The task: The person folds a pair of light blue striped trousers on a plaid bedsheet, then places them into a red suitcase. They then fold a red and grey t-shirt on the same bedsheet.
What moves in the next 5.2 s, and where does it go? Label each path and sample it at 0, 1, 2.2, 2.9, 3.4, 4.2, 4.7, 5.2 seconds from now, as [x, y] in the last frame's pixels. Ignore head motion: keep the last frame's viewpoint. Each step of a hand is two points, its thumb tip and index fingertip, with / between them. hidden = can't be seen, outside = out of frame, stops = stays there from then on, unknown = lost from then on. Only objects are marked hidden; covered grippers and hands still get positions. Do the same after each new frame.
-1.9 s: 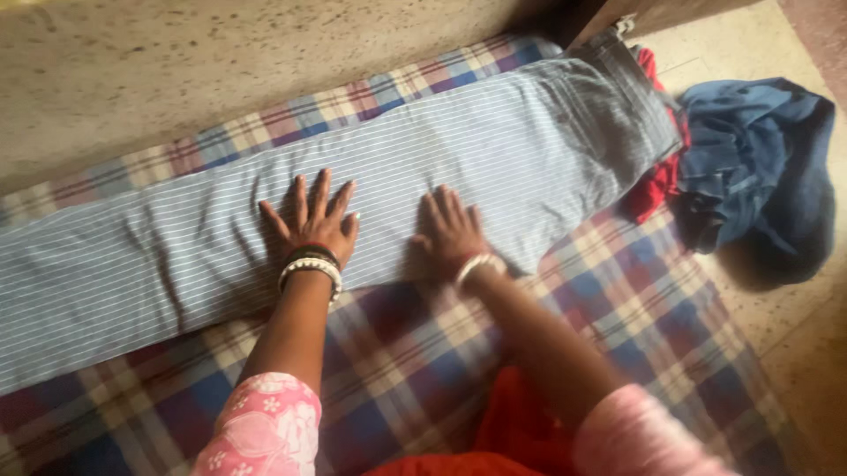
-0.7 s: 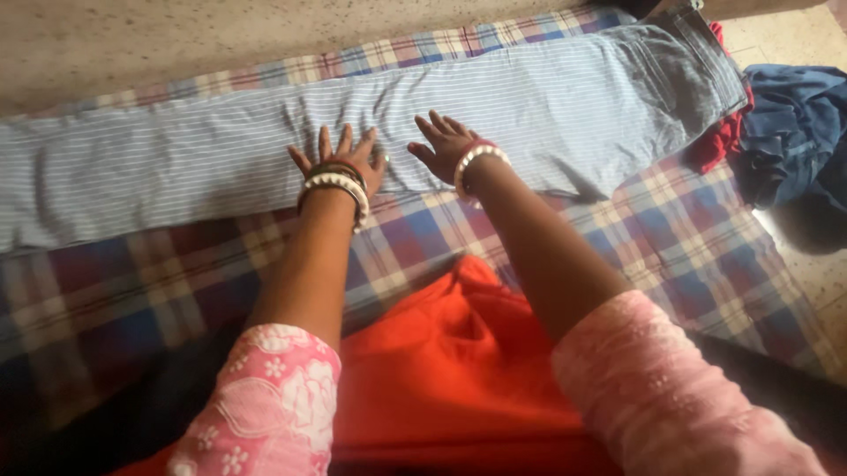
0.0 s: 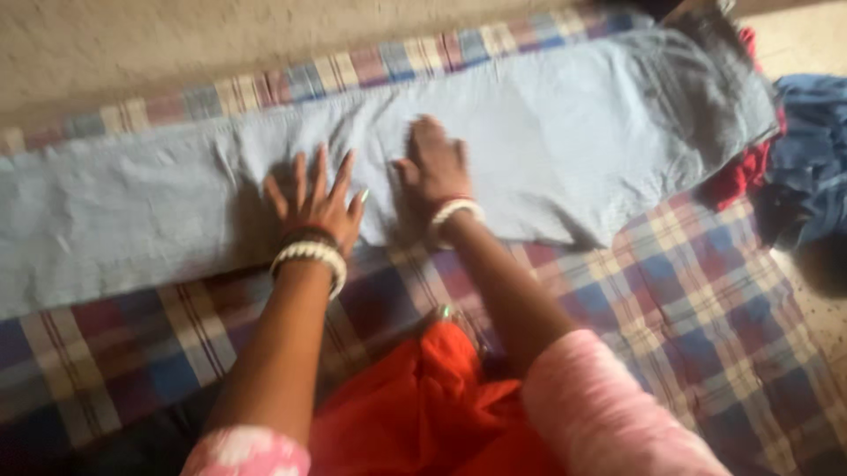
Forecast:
left hand: [365, 194]/[351, 151] [283, 187]/[276, 142] [255, 180]/[252, 139] [98, 219]/[85, 167] [48, 251]/[25, 198] [64, 247]/[46, 191] [37, 258]/[17, 205] outside
right hand: [401, 167]/[419, 129] [448, 133]/[463, 85] [364, 169]/[379, 123] [300, 202]/[305, 148] [243, 219]/[245, 157] [263, 245]/[250, 191] [151, 280]/[139, 219] [141, 279]/[132, 210]

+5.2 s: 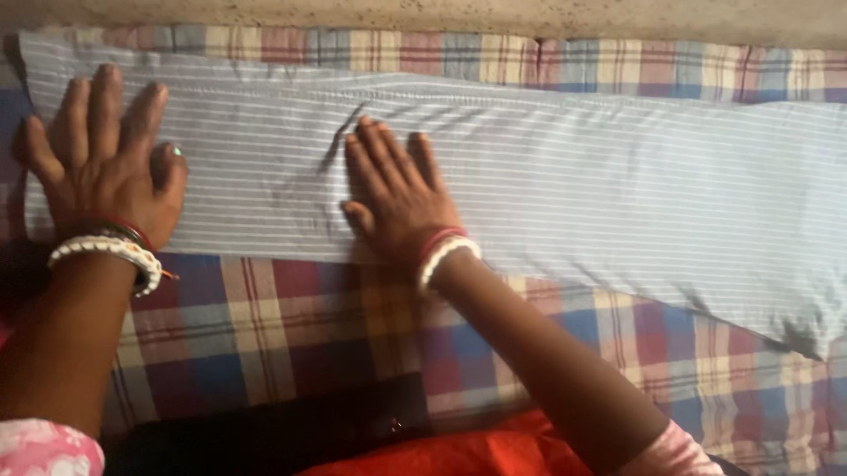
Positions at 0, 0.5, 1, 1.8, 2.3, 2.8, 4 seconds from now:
left hand: [169, 152]/[153, 87] [174, 159]/[158, 97] [174, 164]/[156, 104] [161, 161]/[153, 100] [162, 159]/[156, 99] [168, 155]/[160, 96] [179, 155]/[168, 99]
right hand: [345, 202]/[352, 133] [275, 220]/[259, 153] [274, 181]/[276, 117] [209, 232]/[204, 164] [335, 207]/[356, 135] [195, 206]/[175, 132] [284, 193]/[298, 122]

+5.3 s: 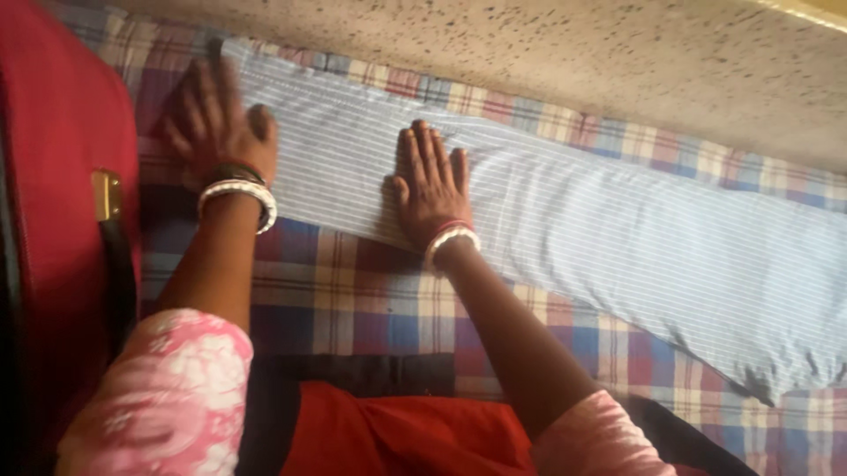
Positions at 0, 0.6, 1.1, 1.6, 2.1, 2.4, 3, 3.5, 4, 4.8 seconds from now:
light blue striped trousers: [582, 231] [613, 243] [653, 238] [645, 228] [664, 238] [665, 234] [716, 255] [787, 252] [722, 227] [581, 229]
left hand: [268, 110]/[227, 57] [300, 133]/[259, 114] [512, 182]/[497, 153] [452, 234]/[449, 202] [446, 238]/[461, 185] [435, 233]/[436, 192] [414, 184]/[389, 171] [641, 131]/[620, 116] [522, 185]/[483, 164] [375, 191]/[362, 185]
right hand: [399, 177]/[412, 129] [390, 167]/[396, 137] [524, 161]/[487, 167] [484, 175]/[499, 157] [486, 192]/[511, 156] [485, 221]/[516, 182] [498, 215]/[539, 174] [706, 147]/[627, 142] [671, 210]/[663, 196] [538, 218]/[553, 182]

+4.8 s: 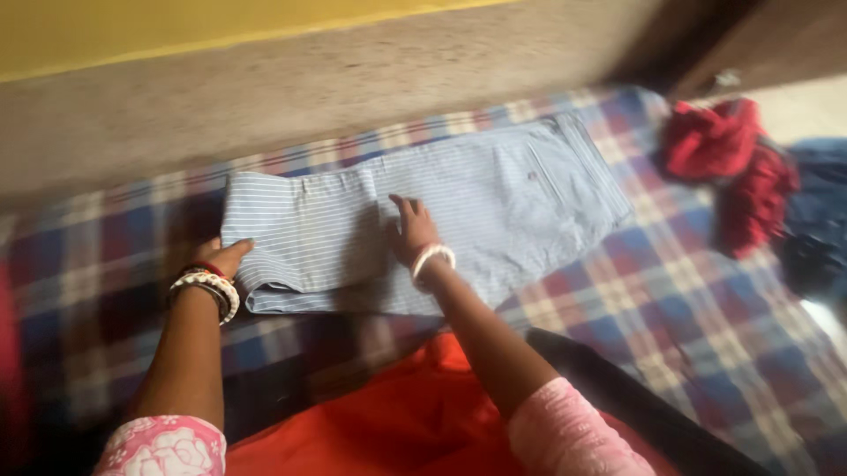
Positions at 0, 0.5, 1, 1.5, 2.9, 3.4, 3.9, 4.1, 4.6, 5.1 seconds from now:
light blue striped trousers: [423, 222] [432, 220] [451, 212] [444, 226] stops
left hand: [252, 243]/[246, 242] [307, 182]/[300, 186] [388, 190]/[361, 176] [363, 227]/[320, 224] [359, 242]/[341, 198] [359, 243]/[345, 207] [370, 235]/[344, 198] [370, 234]/[345, 197] [366, 238]/[345, 200] [369, 239]/[352, 210]
right hand: [385, 224]/[388, 192] [353, 191]/[344, 194] [456, 190]/[454, 194] [434, 217]/[443, 206] [356, 180]/[362, 145] [370, 201]/[352, 170] [395, 182]/[394, 154] [380, 185]/[377, 175] [378, 174]/[384, 172] [384, 169]/[372, 144]

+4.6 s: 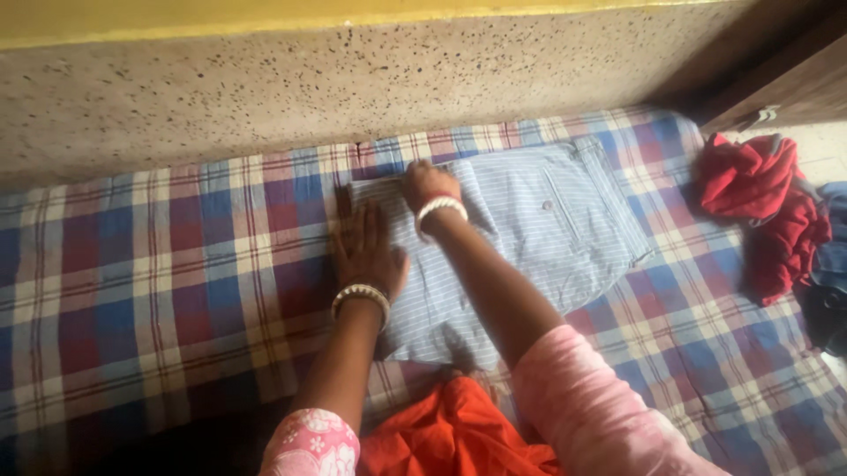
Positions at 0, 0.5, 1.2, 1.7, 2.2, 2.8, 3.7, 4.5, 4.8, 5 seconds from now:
light blue striped trousers: [490, 246] [490, 246] [485, 238] [444, 247] [455, 227] [467, 235] [447, 225] stops
left hand: [399, 249]/[379, 205] [403, 251]/[385, 215] [396, 245]/[374, 248] [345, 202]/[323, 196] [438, 227]/[412, 194] [427, 245]/[382, 226] [453, 192]/[457, 156] [392, 221]/[373, 187] [378, 248]/[364, 212] [441, 245]/[442, 208]
right hand: [412, 176]/[418, 174] [429, 176]/[416, 146] [458, 226]/[477, 187] [389, 258]/[394, 231] [526, 207]/[516, 207] [517, 225]/[530, 206] [460, 194]/[467, 158] [478, 216]/[514, 193] [441, 239]/[464, 203] [409, 273]/[415, 230]

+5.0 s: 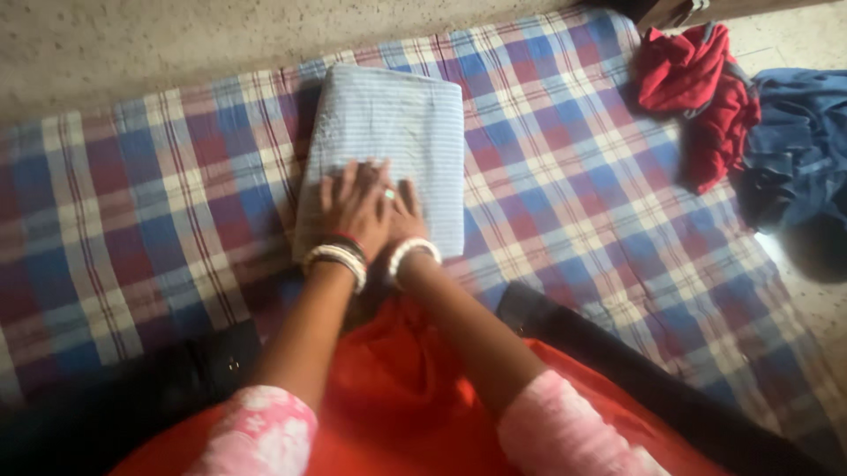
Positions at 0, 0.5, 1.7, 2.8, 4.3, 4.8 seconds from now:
left hand: [387, 198]/[386, 159] [399, 158]/[400, 116] [329, 198]/[304, 164] [385, 201]/[380, 161] [402, 158]/[403, 116] [383, 129]/[381, 93]
right hand: [360, 229]/[363, 184] [397, 166]/[401, 127] [425, 185]/[424, 134] [427, 302]/[416, 291] [408, 154]/[417, 115] [420, 125]/[446, 91]

